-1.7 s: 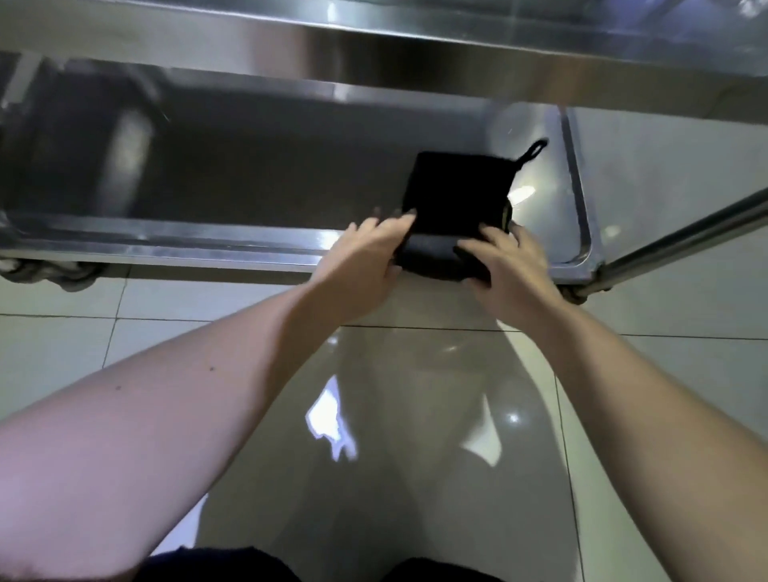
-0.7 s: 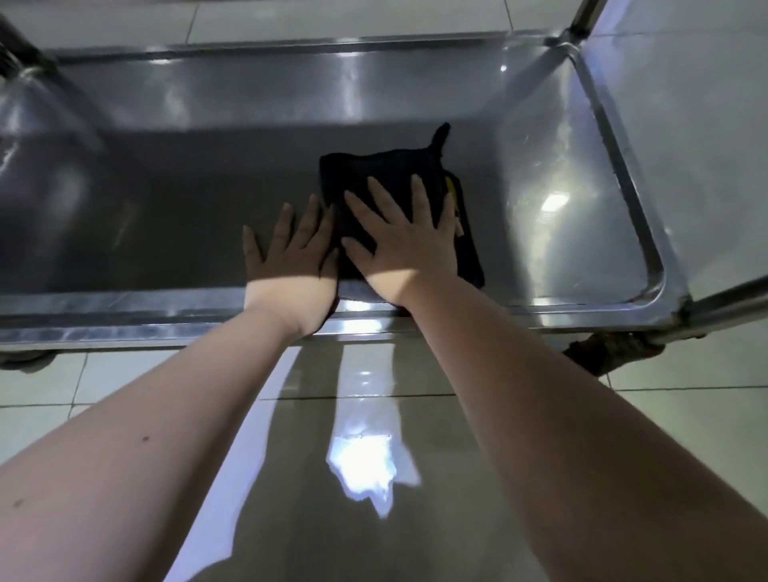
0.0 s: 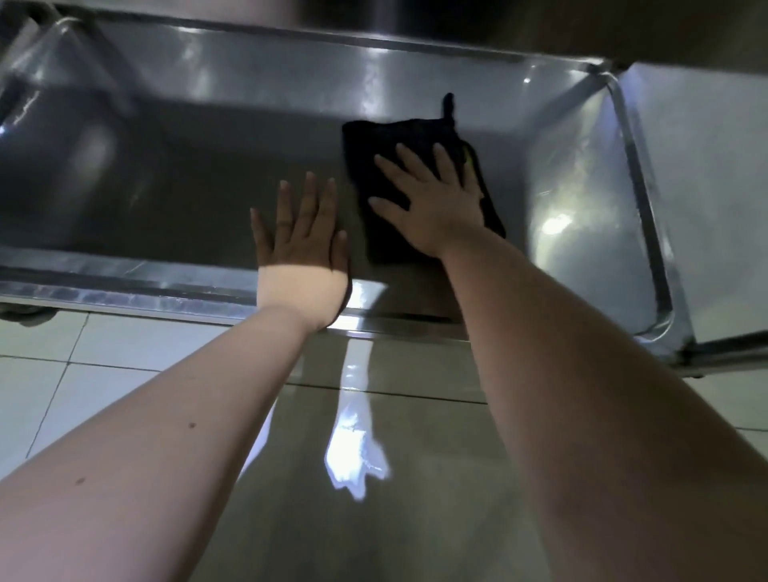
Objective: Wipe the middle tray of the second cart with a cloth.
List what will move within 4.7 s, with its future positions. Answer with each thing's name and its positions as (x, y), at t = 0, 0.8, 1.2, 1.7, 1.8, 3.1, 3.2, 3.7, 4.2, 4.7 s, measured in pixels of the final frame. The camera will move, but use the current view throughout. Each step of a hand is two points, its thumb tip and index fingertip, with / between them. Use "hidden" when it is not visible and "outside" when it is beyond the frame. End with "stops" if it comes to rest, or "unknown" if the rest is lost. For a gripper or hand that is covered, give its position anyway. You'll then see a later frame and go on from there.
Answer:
dark folded cleaning cloth: (420, 192) (503, 248) (445, 250) (381, 244) (379, 246) (259, 198) (260, 196) (35, 162) (249, 166) (20, 200)
left hand: (334, 230)/(325, 178) (351, 233)/(352, 192) (356, 235)/(357, 195) (409, 239)/(417, 200) (429, 259)/(425, 211) (299, 208)/(310, 171) (302, 205)/(310, 166) (89, 160)/(83, 130) (282, 178)/(292, 142) (79, 196)/(70, 159)
right hand: (374, 199)/(382, 157) (456, 259)/(471, 210) (389, 254)/(411, 203) (456, 260)/(461, 230) (441, 260)/(454, 227) (314, 242)/(324, 199) (315, 242)/(325, 198) (310, 238)/(323, 195) (314, 240)/(331, 195) (312, 237)/(329, 195)

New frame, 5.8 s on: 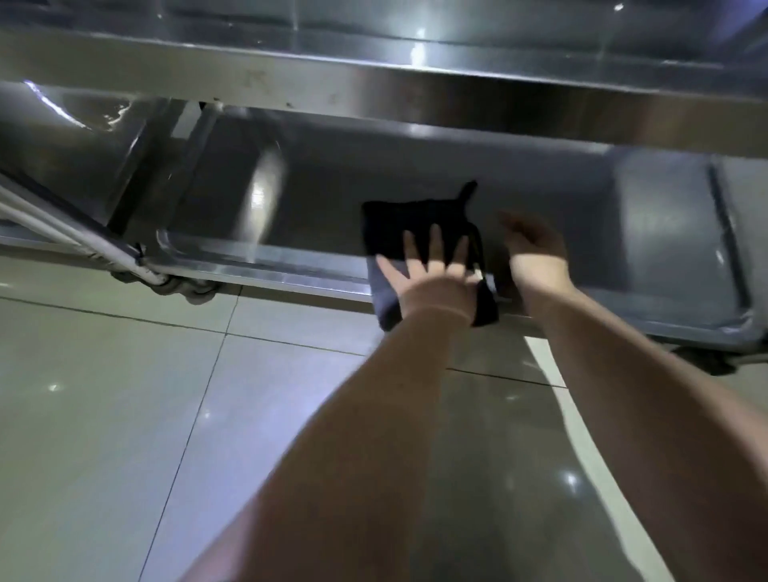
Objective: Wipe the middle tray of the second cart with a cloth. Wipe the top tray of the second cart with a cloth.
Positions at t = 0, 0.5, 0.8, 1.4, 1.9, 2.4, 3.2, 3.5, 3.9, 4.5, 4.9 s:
dark folded cleaning cloth: (427, 262) (503, 282) (503, 282) (542, 326) hidden hidden hidden hidden hidden hidden hidden
left hand: (476, 271)/(464, 240) (449, 341)/(480, 299) (400, 331)/(452, 279) (459, 304)/(461, 305) unknown
right hand: (501, 231)/(494, 213) (491, 363)/(494, 313) (508, 326)/(491, 311) (572, 382)/(547, 285) unknown

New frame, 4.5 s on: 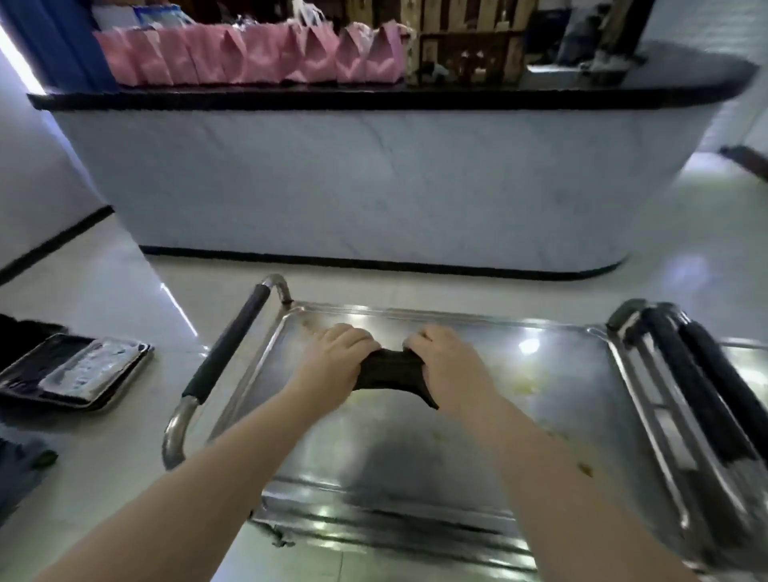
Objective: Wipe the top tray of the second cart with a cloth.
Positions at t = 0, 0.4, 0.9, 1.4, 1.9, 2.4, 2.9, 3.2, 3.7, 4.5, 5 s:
dark folded cleaning cloth: (392, 372) (536, 426) (610, 481) (614, 483) (519, 443) (530, 436) (517, 435) (517, 432) (576, 410) (603, 369) (536, 347)
left hand: (352, 360)/(374, 349) (507, 379)/(523, 386) (521, 456)/(541, 449) (469, 399)/(471, 375) (470, 389)/(474, 368) (471, 388)/(476, 367) (464, 366)/(468, 348) (466, 365)/(468, 347) (465, 366)/(468, 348) (459, 362)/(463, 344) (468, 366)/(456, 337)
right hand: (430, 376)/(415, 360) (579, 417)/(565, 404) (603, 534)/(597, 508) (587, 464)/(590, 439) (472, 439)/(479, 410) (487, 420)/(504, 398) (475, 427)/(489, 403) (475, 427)/(489, 402) (538, 400)/(549, 380) (566, 356)/(579, 342) (505, 346)/(509, 327)

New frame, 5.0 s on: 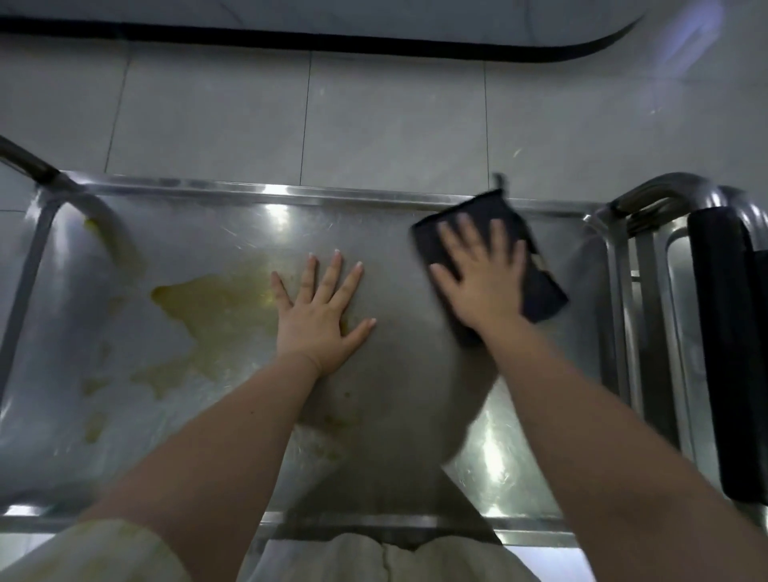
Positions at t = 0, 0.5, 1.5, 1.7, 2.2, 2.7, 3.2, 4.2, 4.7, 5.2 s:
dark folded cleaning cloth: (487, 266) (427, 242) (372, 377) (394, 243) (348, 427) (384, 269) (327, 446) (309, 460) (571, 489) (325, 398)
left hand: (372, 314)/(354, 259) (352, 298)/(341, 256) (285, 286)/(289, 249) (285, 283)/(290, 248) (283, 285)/(289, 249) (291, 294)/(290, 252) (275, 315)/(288, 279) (248, 373)/(261, 335) (249, 379)/(263, 336) (246, 379)/(250, 334)
right hand: (438, 266)/(450, 225) (373, 235)/(392, 195) (330, 416)/(312, 374) (343, 246)/(350, 206) (292, 450)/(295, 402) (331, 257)/(353, 221) (271, 443)/(289, 398) (247, 461)/(267, 411) (542, 446)/(585, 437) (272, 409)/(283, 362)

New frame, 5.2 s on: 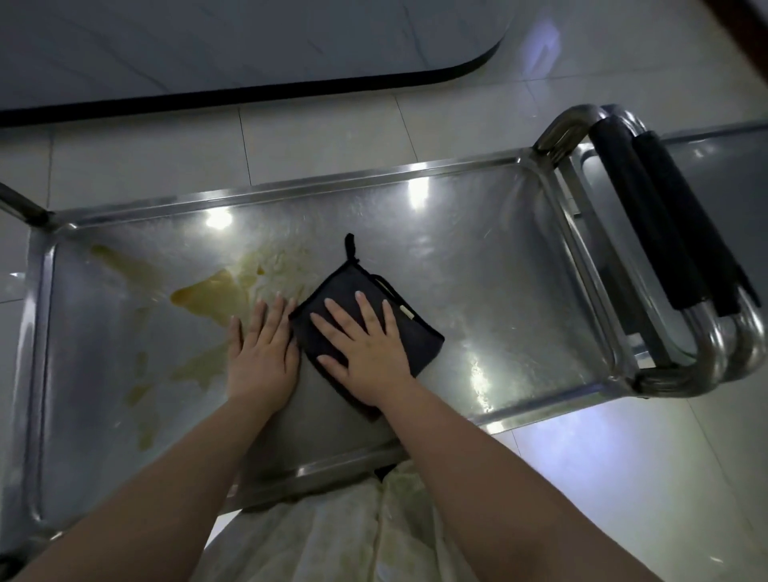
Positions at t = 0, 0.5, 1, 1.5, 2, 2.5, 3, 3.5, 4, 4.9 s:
dark folded cleaning cloth: (366, 336) (526, 254) (365, 239) (514, 199) (338, 223) (297, 228) (297, 212) (288, 220) (278, 316) (269, 271)
left hand: (293, 338)/(285, 301) (303, 282)/(299, 251) (299, 281)/(288, 252) (300, 279)/(293, 246) (300, 261)/(278, 229) (329, 223)/(307, 196) (326, 194)/(294, 176) (323, 219)/(309, 188) (320, 307)/(292, 273) (310, 272)/(288, 238)
right hand: (324, 357)/(321, 316) (488, 245)/(501, 217) (330, 254)/(323, 221) (476, 185)/(495, 165) (348, 212)/(341, 187) (380, 229)/(385, 199) (376, 237)/(381, 207) (377, 232)/(382, 203) (372, 244)/(381, 215) (371, 299)/(377, 265)

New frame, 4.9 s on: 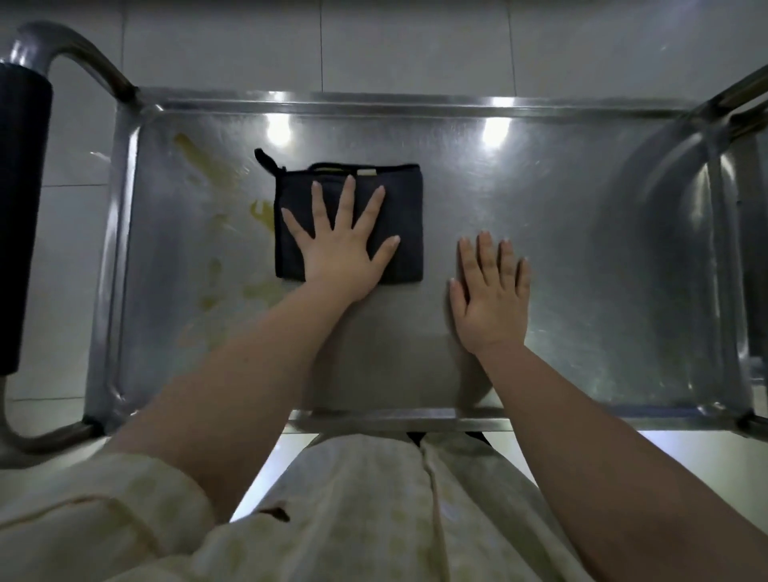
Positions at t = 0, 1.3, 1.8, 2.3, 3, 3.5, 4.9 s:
dark folded cleaning cloth: (349, 224) (363, 360) (194, 348) (365, 373) (203, 307) (189, 260) (283, 173)
left hand: (396, 235)/(376, 188) (413, 389)/(399, 323) (254, 355)/(218, 301) (413, 401)/(399, 335) (262, 305)/(223, 259) (248, 261)/(212, 212) (340, 187)/(316, 137)
right hand: (456, 278)/(470, 238) (451, 319)/(463, 282) (443, 341)/(459, 300) (447, 347)/(457, 305) (391, 293)/(403, 253) (370, 267)/(379, 224) (372, 270)/(377, 228)

